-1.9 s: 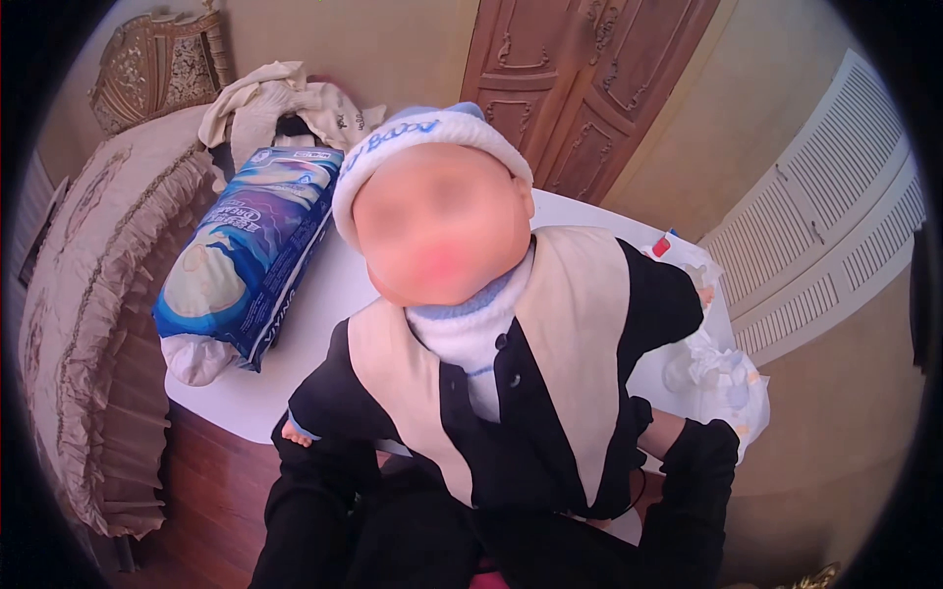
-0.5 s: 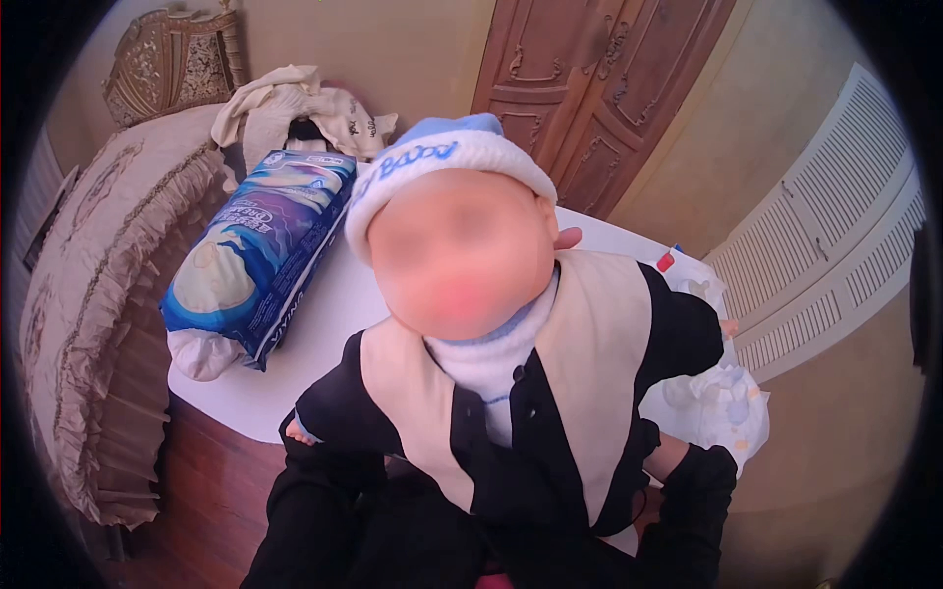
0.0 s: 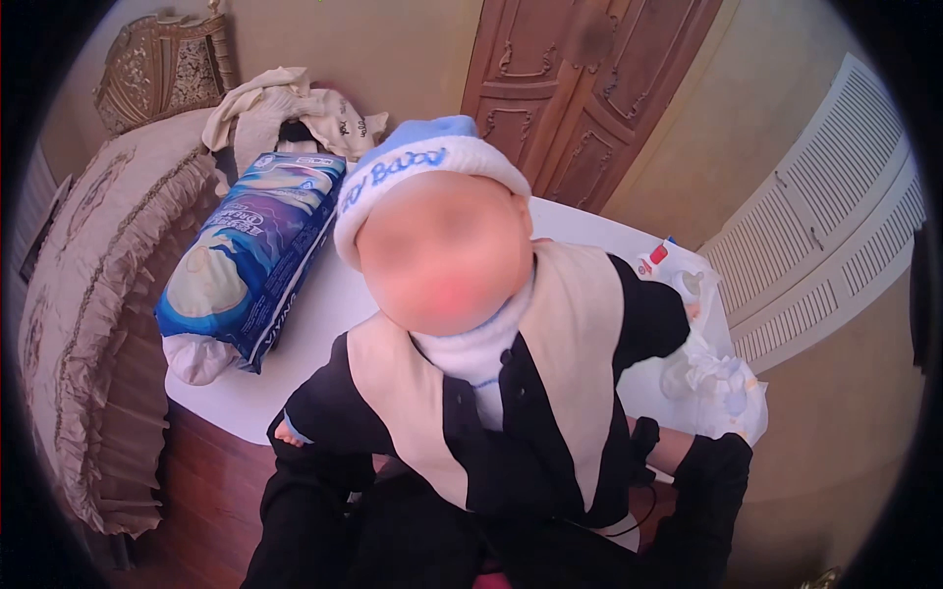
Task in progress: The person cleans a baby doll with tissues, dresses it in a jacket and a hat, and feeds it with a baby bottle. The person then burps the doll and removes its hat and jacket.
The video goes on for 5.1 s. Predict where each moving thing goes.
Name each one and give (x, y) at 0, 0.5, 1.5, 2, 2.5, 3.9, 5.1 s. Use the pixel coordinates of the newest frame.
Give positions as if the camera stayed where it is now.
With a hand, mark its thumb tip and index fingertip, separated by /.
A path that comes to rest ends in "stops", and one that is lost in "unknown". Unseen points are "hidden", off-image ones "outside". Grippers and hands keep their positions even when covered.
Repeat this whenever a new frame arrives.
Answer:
baby doll: (494, 395) (489, 392) (511, 367) (508, 300) (502, 293) (489, 301) (478, 311)
black jacket with cream lapels: (523, 434) (512, 427) (525, 390) (518, 311) (509, 293) (503, 306) (489, 336)
right hand: (678, 385)/(653, 392) (682, 383)/(658, 391) (584, 371)/(555, 381) (551, 304)/(522, 315) (537, 294)/(510, 306) (521, 305)/(488, 318) (542, 376)/(511, 379)

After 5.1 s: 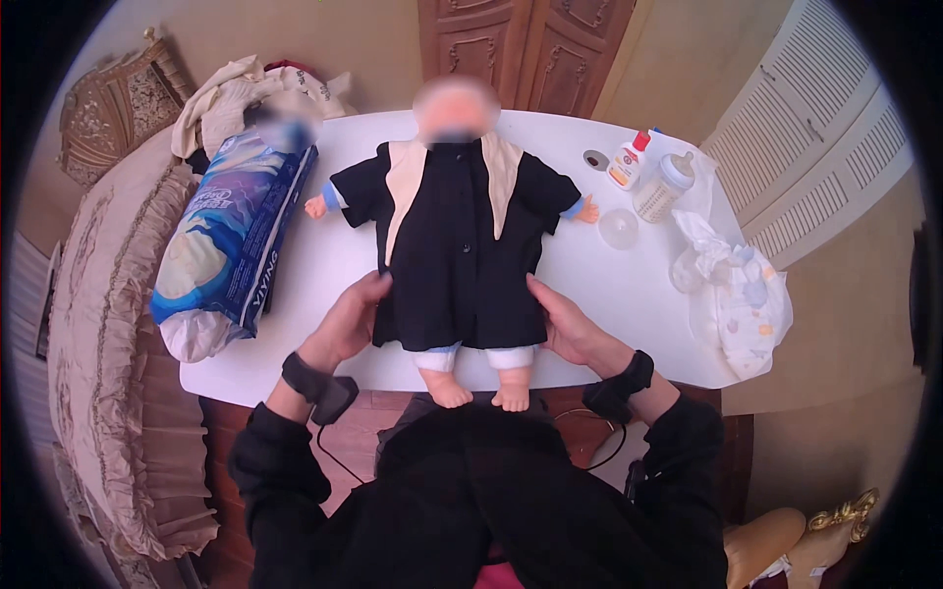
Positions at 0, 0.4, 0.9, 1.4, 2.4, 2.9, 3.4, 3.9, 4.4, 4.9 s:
left hand: (390, 275)/(407, 271) (398, 321)/(385, 279) (420, 335)/(416, 329) (423, 175)/(420, 167) (438, 147)/(437, 137) (447, 158)/(451, 150) (446, 157)/(450, 148) (449, 163)/(451, 152) (449, 162)/(452, 151) (449, 155)/(451, 145)
right hand: (530, 276)/(501, 286) (537, 299)/(539, 296) (508, 332)/(521, 327) (497, 171)/(503, 166) (504, 154)/(500, 148) (470, 164)/(470, 152) (463, 162)/(468, 158) stops

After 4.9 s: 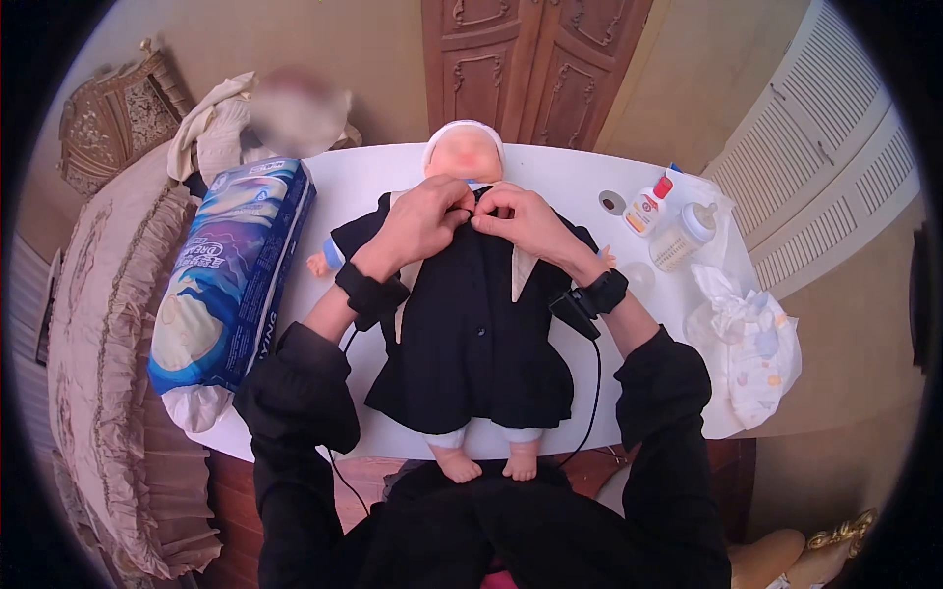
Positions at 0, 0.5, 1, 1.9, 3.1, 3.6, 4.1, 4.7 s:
black jacket with cream lapels: (474, 306) (476, 305) (475, 304) (476, 304) (475, 321) (478, 330) stops
left hand: (461, 215)/(463, 204) (459, 224)/(464, 211) (455, 220)/(459, 209) (457, 222)/(464, 207) (457, 307)/(472, 289) (458, 321)/(466, 308) (460, 321)/(468, 307) (459, 318)/(459, 316)
right hand: (477, 224)/(480, 221) (476, 221)/(480, 220) (473, 220)/(479, 221) (477, 218)/(479, 219) (496, 302)/(496, 284) (496, 323)/(495, 304) (488, 320)/(491, 308) (482, 318)/(489, 310)

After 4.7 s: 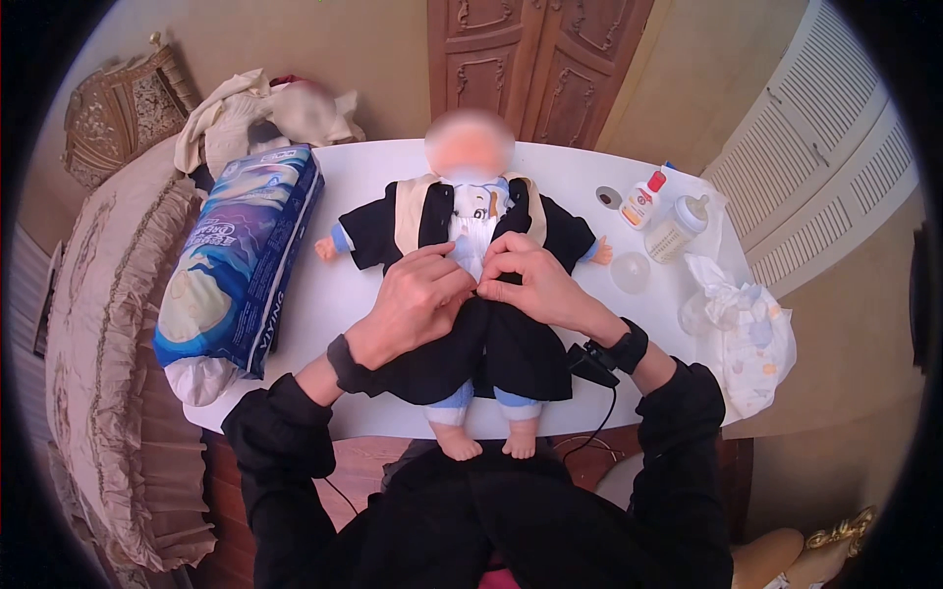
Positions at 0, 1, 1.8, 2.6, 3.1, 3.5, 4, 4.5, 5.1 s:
black jacket with cream lapels: (479, 309) (386, 296) (382, 288) (378, 290) (384, 293) (383, 290) (377, 284) (377, 289) (560, 295)
left hand: (463, 292)/(463, 289) (343, 301)/(345, 290) (360, 199)/(367, 195) (340, 224)/(340, 210) (335, 235)/(338, 221) (341, 242)/(342, 226) (358, 246)/(340, 226) (364, 344)/(355, 330) (516, 226)/(511, 224)
right hand: (485, 293)/(491, 286) (591, 274)/(599, 273) (402, 217)/(392, 214) (400, 232)/(386, 218) (401, 215)/(380, 198) (397, 202)/(387, 179) (391, 203)/(383, 178) (409, 216)/(392, 186) (547, 245)/(571, 215)

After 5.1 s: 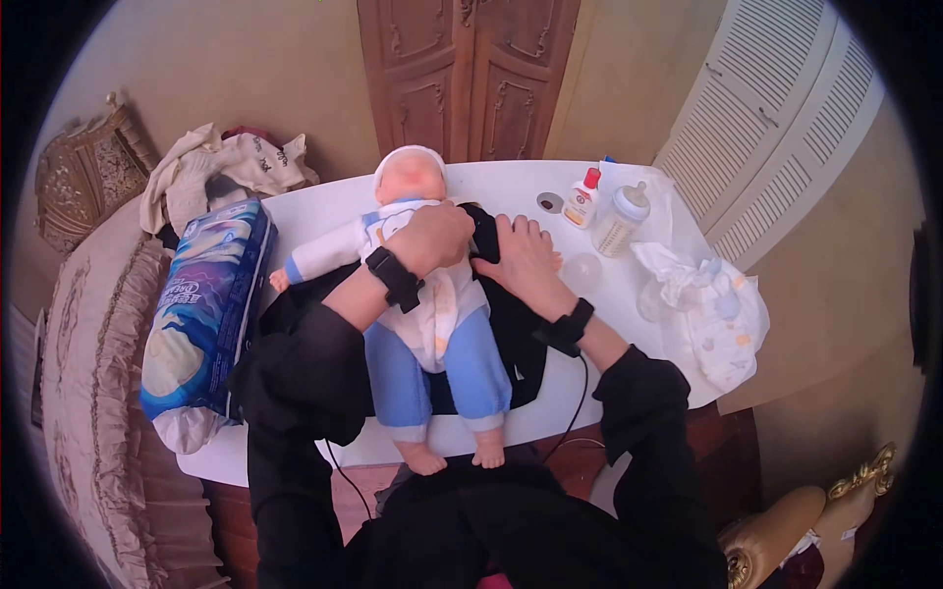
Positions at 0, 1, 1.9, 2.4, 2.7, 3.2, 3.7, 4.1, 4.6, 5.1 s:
left hand: (453, 247)/(448, 246) (487, 245)/(494, 232) (475, 210)/(495, 208) (478, 209)/(495, 207) (471, 216)/(492, 205) (485, 220)/(499, 193) (365, 384)/(369, 352) (349, 387)/(354, 379) (408, 294)/(398, 249) (407, 293)/(395, 251)
right hand: (486, 261)/(504, 227) (528, 241)/(539, 226) (544, 245)/(548, 240) (547, 258)/(548, 247) (546, 259)/(550, 249) (538, 255)/(548, 245) (520, 360)/(519, 338) (530, 362)/(523, 358) (422, 262)/(412, 220) (398, 253)/(390, 215)

